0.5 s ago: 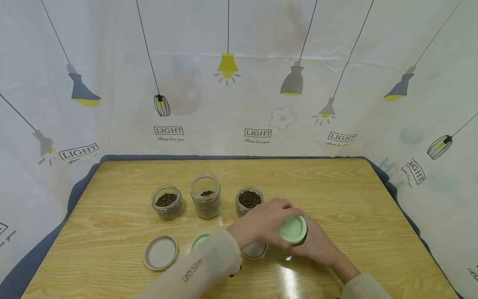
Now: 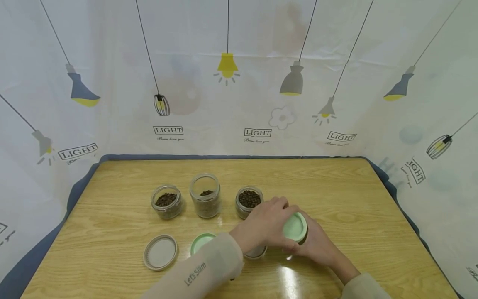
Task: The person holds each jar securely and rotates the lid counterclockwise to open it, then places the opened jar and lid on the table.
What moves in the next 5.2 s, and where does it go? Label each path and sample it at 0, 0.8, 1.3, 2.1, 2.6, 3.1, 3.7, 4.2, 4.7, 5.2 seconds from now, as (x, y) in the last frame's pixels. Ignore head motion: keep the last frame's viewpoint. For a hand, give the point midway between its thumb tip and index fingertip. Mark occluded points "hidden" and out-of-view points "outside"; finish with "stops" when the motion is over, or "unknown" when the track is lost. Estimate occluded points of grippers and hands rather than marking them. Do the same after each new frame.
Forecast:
green jar lid: (294, 227) (294, 226) (294, 221) (293, 220) (288, 225) (286, 235) (287, 248) (287, 251) (290, 250) (291, 249)
short glass jar of coffee beans: (296, 238) (296, 237) (297, 234) (304, 228) (305, 223) (304, 217) (295, 207) (291, 202) stops
left hand: (297, 225) (298, 224) (299, 219) (298, 218) (295, 221) (293, 231) (293, 244) (295, 249) (296, 248) (296, 243)
right hand: (284, 224) (283, 225) (284, 224) (293, 218) (296, 217) (297, 212) (289, 203) (285, 199) (285, 199) (298, 200)

